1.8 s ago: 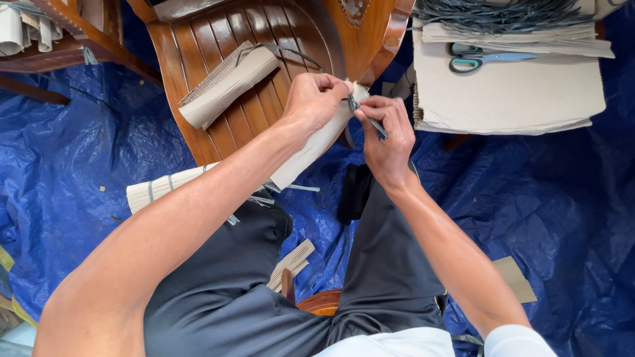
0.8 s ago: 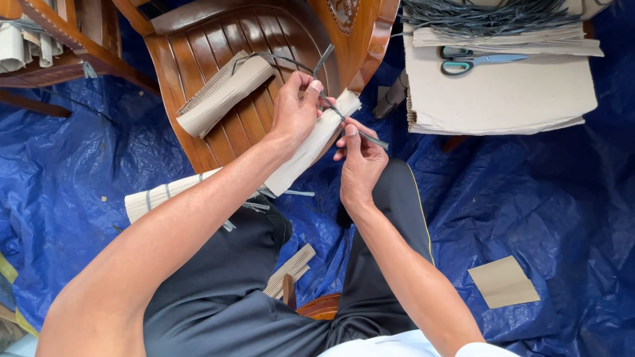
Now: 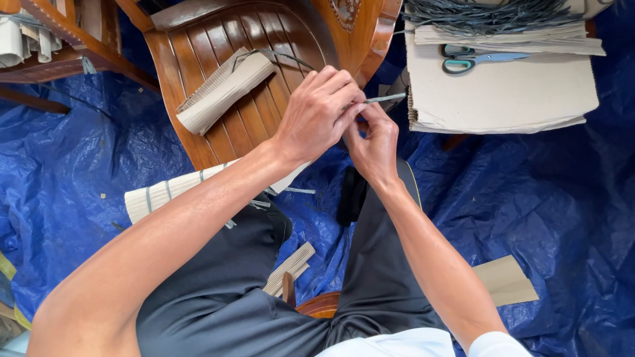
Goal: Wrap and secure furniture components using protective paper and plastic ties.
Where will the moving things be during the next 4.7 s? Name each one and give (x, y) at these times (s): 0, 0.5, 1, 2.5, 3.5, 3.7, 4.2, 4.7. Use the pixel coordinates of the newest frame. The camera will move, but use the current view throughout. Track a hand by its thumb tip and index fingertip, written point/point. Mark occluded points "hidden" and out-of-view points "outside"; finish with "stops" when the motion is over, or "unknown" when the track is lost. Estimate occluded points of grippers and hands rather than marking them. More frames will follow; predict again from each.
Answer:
grey plastic tie: (367, 101) (358, 103) (346, 108) (343, 101) (345, 114) stops
grey plastic tie: (280, 55) (280, 55) (280, 55) (280, 55) (280, 55) (280, 55) (280, 55) (285, 15)
corrugated paper wrap: (298, 171) (312, 150) (310, 153) (296, 175) (309, 154) (304, 142) stops
left hand: (361, 108)/(356, 102) (343, 105)/(340, 101) (345, 110)/(339, 108) (341, 118)/(335, 115) (324, 118)/(322, 113) (306, 104)/(294, 100) (259, 96)/(264, 90) (284, 50)/(283, 38)
right hand: (348, 111)/(348, 109) (352, 106)/(346, 112) (354, 106)/(359, 108) (350, 108)/(347, 120) (369, 103)/(368, 117) (382, 139)/(383, 144) (388, 163)/(390, 172) (389, 162)/(392, 169)

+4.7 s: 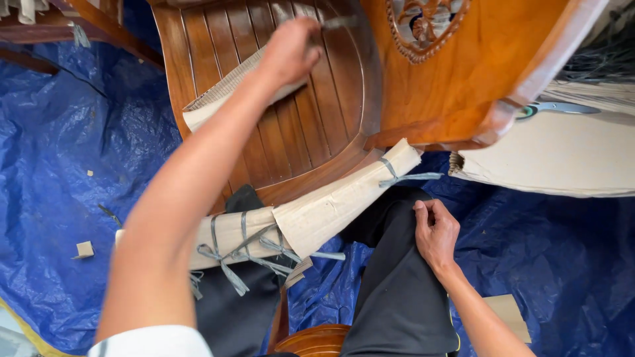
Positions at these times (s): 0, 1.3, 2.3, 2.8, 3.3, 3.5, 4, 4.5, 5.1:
grey plastic tie: (332, 24) (403, 255) (403, 327) (391, 318) (382, 264) (397, 275) (406, 339) outside outside
corrugated paper wrap: (339, 202) (360, 170) (359, 178) (349, 170) (336, 186) (338, 186) (349, 200) (358, 189) (356, 186)
left hand: (313, 46)/(315, 30) (351, 186)/(337, 161) (354, 196)/(340, 169) (335, 198)/(334, 169) (359, 158)/(344, 135) (364, 158)/(354, 144) (351, 191)/(346, 186) (350, 220)/(354, 218) (362, 180)/(350, 174)
right hand: (419, 200)/(420, 208) (385, 218)/(374, 212) (370, 171)/(358, 177) (367, 171)/(354, 174) (368, 170)/(354, 170) (368, 173)/(355, 172) (366, 194)/(360, 205) (395, 210)/(393, 210) (442, 200)/(422, 189)

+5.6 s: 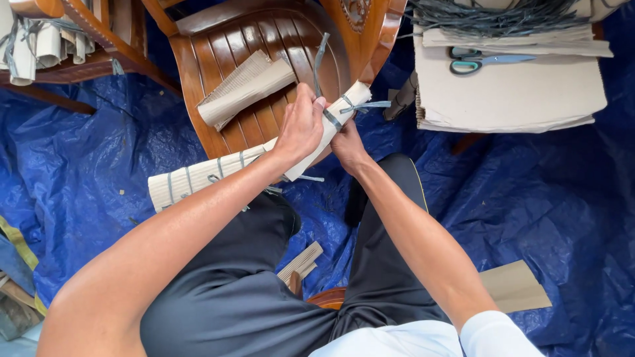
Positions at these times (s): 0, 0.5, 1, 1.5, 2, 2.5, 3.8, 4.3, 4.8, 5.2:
grey plastic tie: (331, 118) (337, 126) (357, 118) (355, 126) (340, 114) (339, 117) (358, 117) (354, 125) (347, 120) (347, 117)
corrugated paper wrap: (323, 134) (323, 142) (334, 129) (328, 134) (319, 133) (319, 133) (315, 151) (318, 155) (327, 140) (330, 137)
left hand: (322, 99)/(314, 103) (311, 92)/(307, 93) (348, 122)/(351, 110) (345, 118)/(352, 115) (323, 70)/(328, 71) (302, 73)/(301, 81) (342, 113)/(346, 113) (349, 112)/(341, 127) (334, 98)/(327, 107) (330, 87)/(329, 98)
right hand: (324, 125)/(318, 115) (350, 149)/(347, 147) (363, 128)/(361, 133) (347, 128)/(349, 123) (355, 138)/(348, 138) (354, 145)/(348, 145) (353, 121)/(347, 127) (359, 127)/(358, 119) (361, 134)/(364, 135) (365, 146)/(361, 151)

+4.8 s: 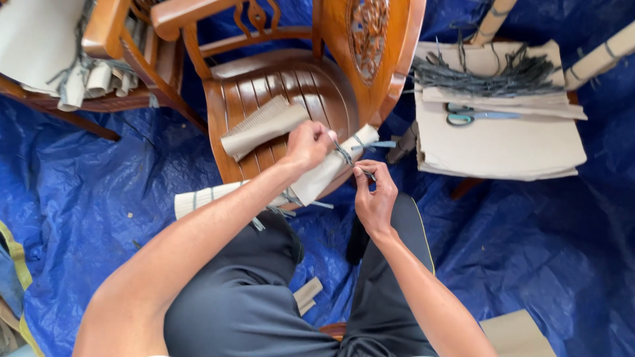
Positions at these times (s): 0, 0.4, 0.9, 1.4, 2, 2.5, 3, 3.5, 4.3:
corrugated paper wrap: (325, 172) (328, 169) (324, 178) (322, 178) (323, 182) (323, 175) (325, 167) (318, 178) (313, 182)
left hand: (334, 136)/(328, 143) (331, 127)/(330, 135) (346, 164)/(344, 158) (344, 166)/(337, 163) (335, 160)/(330, 156) (345, 166)/(337, 161) (343, 157)/(341, 156) (336, 157)/(338, 153) (335, 154)/(330, 152)
right hand: (356, 168)/(359, 169) (360, 179)/(356, 184) (360, 162)/(357, 165) (344, 169)/(347, 166) (348, 166)/(344, 161) (346, 159)/(344, 158) (341, 165)/(344, 162) (346, 161)/(341, 160) (340, 154)/(347, 152)

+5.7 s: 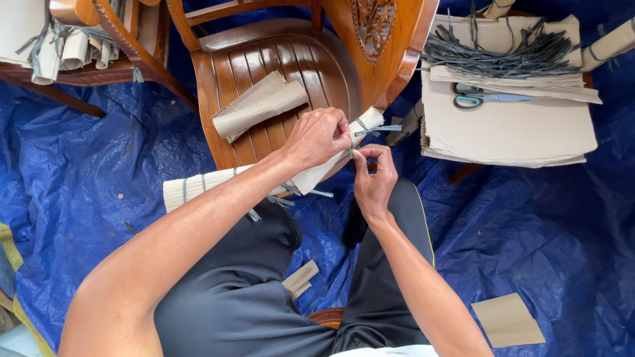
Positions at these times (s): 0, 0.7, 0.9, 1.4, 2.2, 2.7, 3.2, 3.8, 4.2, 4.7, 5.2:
grey plastic tie: hidden hidden hidden hidden hidden hidden hidden (522, 68) (569, 67) (549, 128) (539, 123)
corrugated paper wrap: (323, 166) (327, 159) (327, 159) (327, 159) (328, 153) (328, 153) (323, 151) stops
left hand: (346, 138)/(340, 136) (335, 131)/(336, 130) (306, 131)/(308, 128) (268, 154)/(270, 153) (321, 178)/(308, 157) (335, 167)/(316, 155) (333, 155)/(320, 142) (333, 151)/(321, 138) (332, 156)/(318, 143) (330, 156)/(315, 146) (332, 153)/(320, 137)
right hand: (354, 151)/(361, 154) (379, 187)/(384, 188) (402, 208)/(407, 210) (397, 216)/(402, 217) (396, 211)/(400, 212) (424, 174)/(426, 176) (499, 86)/(502, 78) (518, 70)/(518, 68) (563, 77)/(577, 71) (572, 117)/(593, 115) (485, 76)/(487, 73)

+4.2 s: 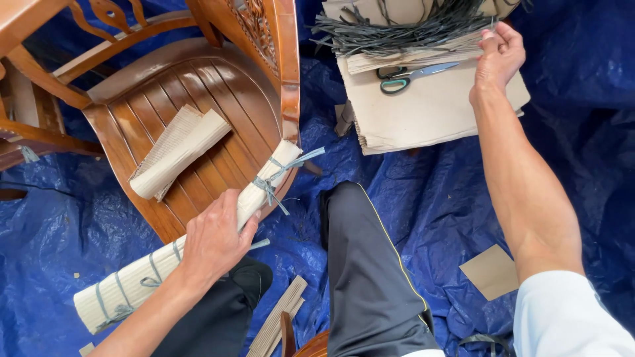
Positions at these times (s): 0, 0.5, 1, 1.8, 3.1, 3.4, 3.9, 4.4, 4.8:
grey plastic tie: (489, 28) (487, 92) (473, 93) stops
grey plastic tie: hidden hidden hidden (400, 46) (504, 26) (379, 173) (263, 196) (251, 197) (229, 175)
left hand: (256, 214)/(237, 203) (254, 214)/(234, 207) (256, 209)/(237, 194) (257, 209)/(239, 197) (251, 222)/(230, 213) (248, 215)/(226, 198) (239, 213)/(225, 200) (230, 183)/(225, 179) (213, 165)/(221, 168)
right hand: (487, 34)/(500, 24) (508, 71)/(527, 64) (408, 52)/(409, 49) (399, 54)/(398, 44) outside/(625, 0) (355, 180)/(353, 183) (261, 193)/(258, 197) (253, 189)/(253, 196) (258, 191)/(257, 193)

